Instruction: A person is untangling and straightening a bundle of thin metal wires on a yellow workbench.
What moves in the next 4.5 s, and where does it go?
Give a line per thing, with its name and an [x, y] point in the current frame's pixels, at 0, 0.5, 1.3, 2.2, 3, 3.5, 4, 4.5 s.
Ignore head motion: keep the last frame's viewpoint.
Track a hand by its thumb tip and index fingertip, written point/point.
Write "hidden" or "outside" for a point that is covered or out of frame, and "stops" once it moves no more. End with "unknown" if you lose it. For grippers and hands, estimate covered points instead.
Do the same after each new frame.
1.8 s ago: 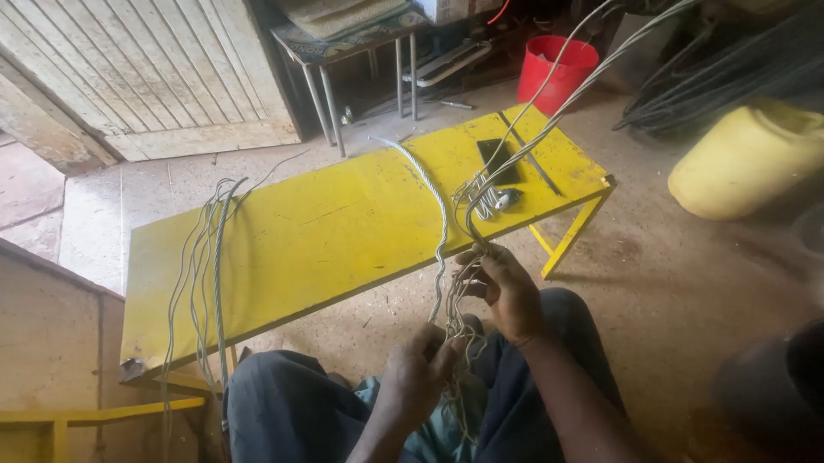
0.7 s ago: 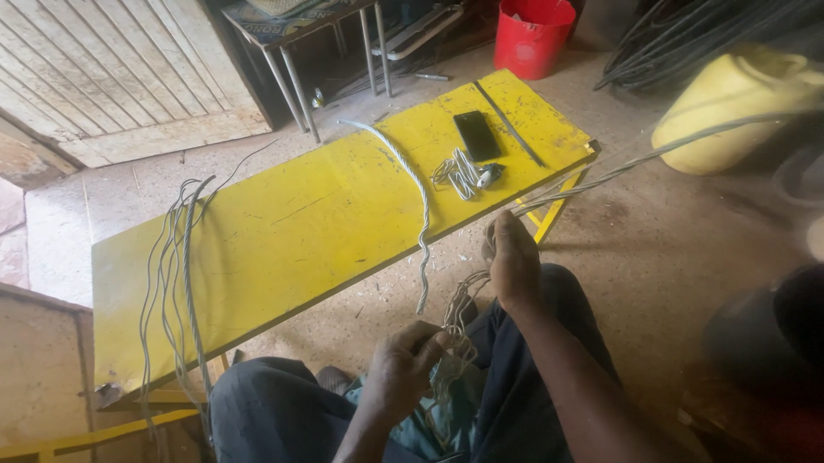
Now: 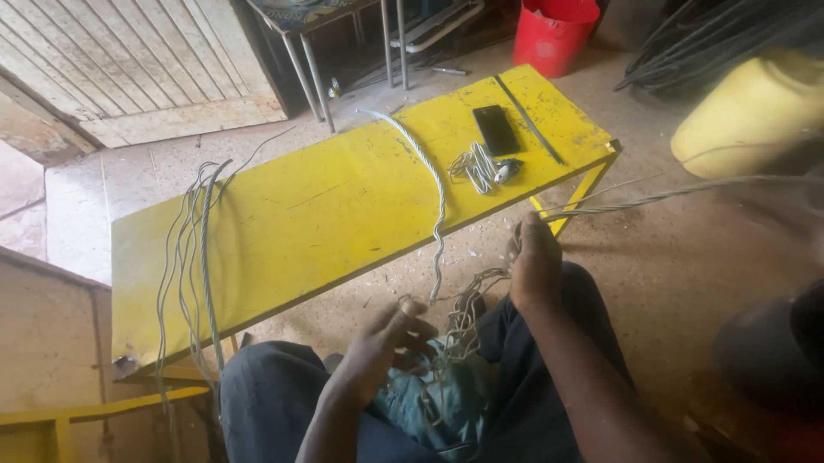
twisted wire bundle with frayed end: [530, 224] [568, 226] [564, 230] [562, 232] [541, 225] [542, 219] [544, 227] [533, 219]
left hand: [413, 305]/[432, 312] [414, 300]/[466, 347] [450, 348]/[467, 359] [442, 346]/[453, 362] [427, 338]/[428, 337] [408, 327]/[399, 313] [457, 375]/[454, 362] [455, 321]/[458, 322]
right hand: [532, 217]/[521, 245] [580, 216]/[558, 244] [580, 219]/[566, 244] [586, 214]/[560, 238] [539, 211]/[534, 246] [531, 219]/[518, 234] [549, 216]/[526, 234] [542, 210]/[518, 214]

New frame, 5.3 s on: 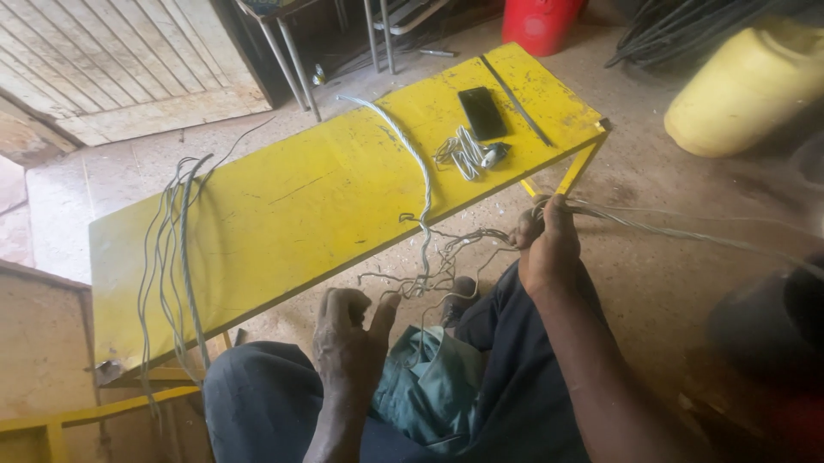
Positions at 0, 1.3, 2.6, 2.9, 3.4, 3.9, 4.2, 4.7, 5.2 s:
twisted wire bundle with frayed end: [543, 206] [558, 215] [553, 215] [545, 210] [549, 211] [577, 217] [583, 215] [538, 206] [544, 208]
left hand: [392, 299]/[365, 308] [421, 316]/[412, 309] [408, 314]/[411, 304] [386, 304]/[397, 299] [400, 307]/[411, 339] [389, 308]/[419, 330] [417, 324]/[413, 327] [369, 305]/[376, 326] [384, 325]/[396, 329]
right hand: [561, 195]/[535, 204] [566, 204]/[545, 225] [567, 206]/[547, 226] [558, 197]/[532, 228] [564, 201]/[538, 224] [594, 211]/[572, 225] [598, 204]/[570, 221] [547, 193]/[530, 225] [559, 198]/[536, 224]

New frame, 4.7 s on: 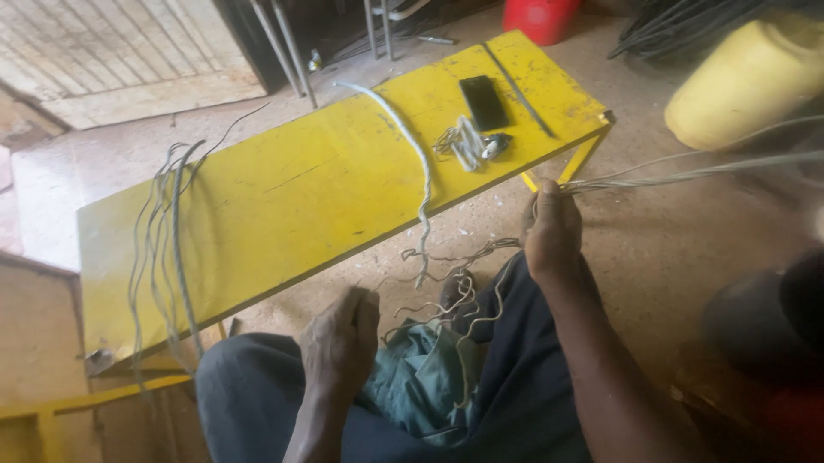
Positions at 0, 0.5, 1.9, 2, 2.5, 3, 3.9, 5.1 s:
twisted wire bundle with frayed end: [543, 195] [549, 198] [538, 206] [543, 204] [538, 204] [540, 202] [551, 213] [482, 195]
left hand: [367, 295]/[374, 317] [382, 315]/[394, 319] [407, 303]/[415, 289] [393, 298]/[415, 297] [402, 319]/[385, 306] [430, 327]/[423, 295] [459, 317]/[463, 325] [378, 293]/[378, 316]
right hand: [552, 182]/[534, 215] [565, 188]/[540, 214] [543, 191]/[517, 224] [552, 195]/[524, 223] [543, 198]/[523, 208] [545, 196]/[530, 199] [566, 201]/[537, 204] [473, 196]/[463, 215]

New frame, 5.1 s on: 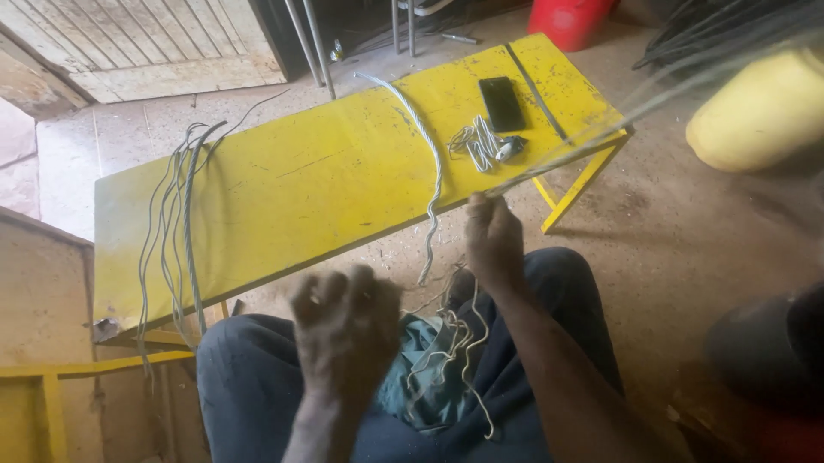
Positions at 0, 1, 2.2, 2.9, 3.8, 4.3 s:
twisted wire bundle with frayed end: [489, 197] [490, 219] [502, 215] [515, 224] [541, 223] [527, 222]
left hand: [378, 285]/[376, 307] [352, 252]/[415, 269] [404, 298]/[408, 314] [379, 292]/[398, 287] [416, 334]/[428, 339] [411, 325]/[415, 329]
right hand: [480, 197]/[469, 216] [484, 218]/[469, 236] [497, 200]/[492, 244] [522, 206]/[506, 245] [553, 201]/[530, 238] [529, 210]/[513, 226]

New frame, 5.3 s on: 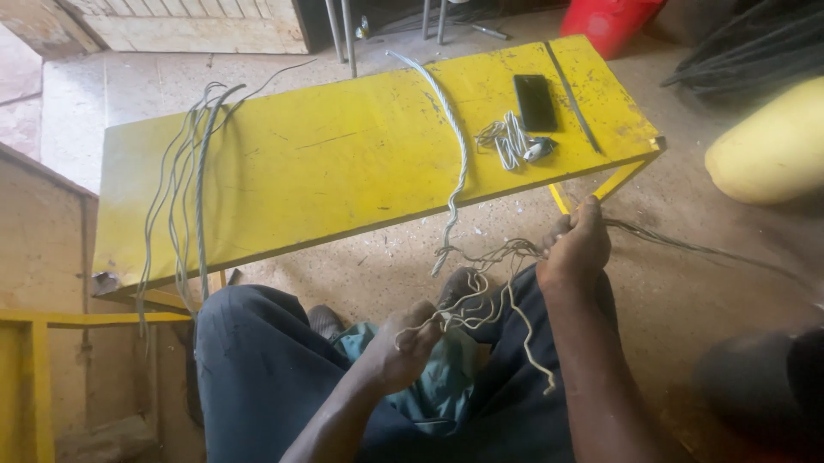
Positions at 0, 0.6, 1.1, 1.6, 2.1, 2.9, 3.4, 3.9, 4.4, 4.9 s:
twisted wire bundle with frayed end: [574, 226] [562, 224] [586, 227] [567, 218] [584, 223] [604, 234] [584, 225] [571, 217] [525, 227] [312, 179]
single thin wire strand: hidden hidden hidden hidden hidden hidden hidden hidden [648, 202] [480, 239]
short silver twisted cable: [462, 143] [462, 143] [462, 143] [462, 143] [462, 143] [462, 143] [425, 163] [440, 165] [428, 152] [428, 152]
left hand: [438, 315]/[445, 333] [395, 290]/[396, 275] [460, 333]/[465, 360] [422, 320]/[432, 319] [434, 319]/[455, 317] [439, 295]/[436, 269] [410, 285]/[430, 282] [380, 276]/[402, 301] [475, 273]/[463, 245] [310, 208]/[328, 197]
right hand: [594, 203]/[570, 226] [573, 199]/[564, 223] [593, 202]/[584, 238] [575, 202]/[558, 236] [605, 206]/[575, 232] [628, 215]/[605, 244] [602, 208]/[591, 240] [573, 205]/[554, 241] [520, 217]/[477, 217] [537, 192]/[491, 231]

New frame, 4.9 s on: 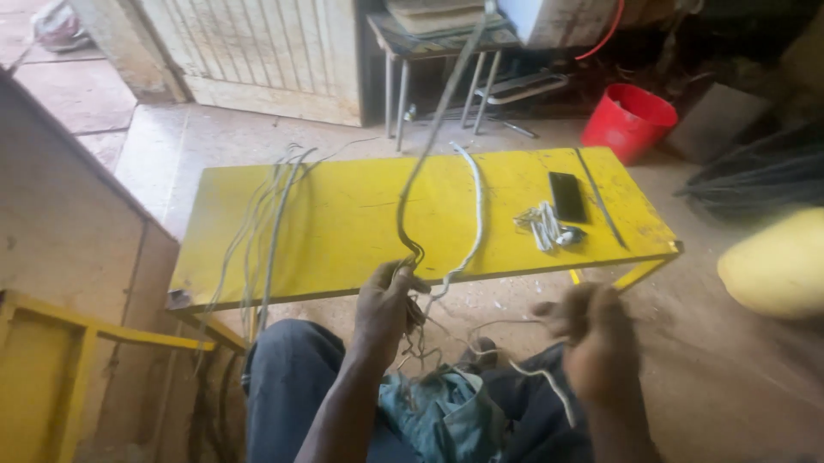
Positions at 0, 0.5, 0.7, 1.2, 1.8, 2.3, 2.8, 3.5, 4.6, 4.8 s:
twisted wire bundle with frayed end: [409, 244] [331, 234] [228, 251] [230, 263] [397, 281] [405, 281] [395, 280] [547, 287] [711, 282] [726, 290]
single thin wire strand: [547, 320] [429, 254] [359, 224] [338, 244] stops
left hand: [406, 268]/[416, 261] [342, 259]/[355, 243] [261, 277]/[280, 260] [290, 278]/[298, 262] [431, 306]/[447, 301] [423, 309]/[434, 291] [435, 318]/[418, 306] [481, 350]/[492, 370] [563, 381]/[544, 388] [570, 386]/[553, 378]
right hand: [609, 288]/[563, 314] [406, 242]/[413, 259] [333, 228]/[350, 246] [354, 223]/[360, 231] [503, 354]/[492, 376] [478, 345]/[477, 361] [538, 358]/[532, 372] [569, 275]/[525, 278] [758, 257]/[703, 284] [796, 277]/[725, 293]

